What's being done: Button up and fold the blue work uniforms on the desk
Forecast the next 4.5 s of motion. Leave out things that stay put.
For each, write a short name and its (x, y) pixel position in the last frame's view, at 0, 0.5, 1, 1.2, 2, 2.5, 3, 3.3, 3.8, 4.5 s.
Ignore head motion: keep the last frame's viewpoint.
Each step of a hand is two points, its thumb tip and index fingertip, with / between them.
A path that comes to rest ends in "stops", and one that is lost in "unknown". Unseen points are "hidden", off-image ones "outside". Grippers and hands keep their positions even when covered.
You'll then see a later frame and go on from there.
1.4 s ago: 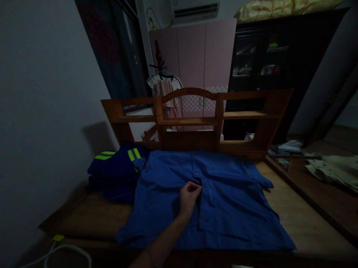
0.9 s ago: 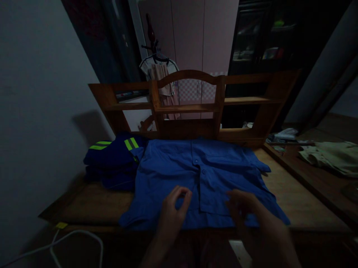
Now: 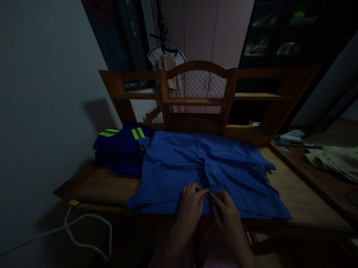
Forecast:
left hand: (204, 195)/(211, 190) (206, 194)/(208, 184) (210, 191)/(217, 185) (210, 189)/(214, 180) (207, 202)/(209, 200) (203, 203)/(208, 203) (203, 197)/(207, 196) (203, 194)/(207, 193) (203, 191)/(207, 193) (202, 202)/(208, 195)
right hand: (216, 204)/(208, 194) (223, 198)/(224, 188) (222, 197)/(223, 188) (223, 195)/(221, 190) (220, 207)/(215, 201) (219, 209)/(214, 202) (220, 205)/(214, 201) (217, 204)/(211, 199) (216, 205)/(210, 197) (217, 202)/(213, 198)

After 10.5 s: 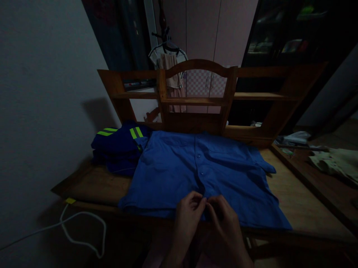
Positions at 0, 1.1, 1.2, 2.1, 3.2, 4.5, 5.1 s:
left hand: (206, 199)/(206, 201) (205, 200)/(203, 200) (205, 200)/(203, 198) (206, 203)/(201, 195) (201, 203)/(206, 195) stops
right hand: (210, 205)/(207, 207) (210, 205)/(207, 208) (210, 204)/(206, 207) (212, 200)/(209, 203) (209, 199)/(209, 202) (210, 196)/(210, 203) (210, 196)/(210, 201)

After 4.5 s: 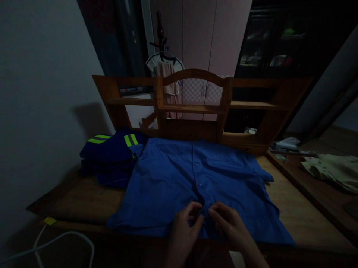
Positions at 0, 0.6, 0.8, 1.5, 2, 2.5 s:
right hand: (211, 210)/(210, 218) (211, 210)/(211, 215) (211, 209)/(211, 215) (210, 212)/(210, 216) (209, 220)/(209, 215) (208, 218)/(209, 215)

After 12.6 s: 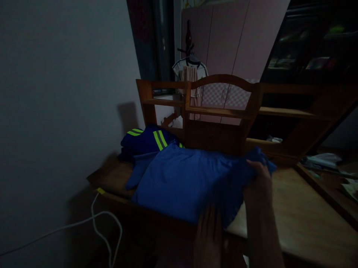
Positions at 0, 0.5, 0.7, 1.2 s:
blue button-up work shirt: (196, 182) (167, 180) stops

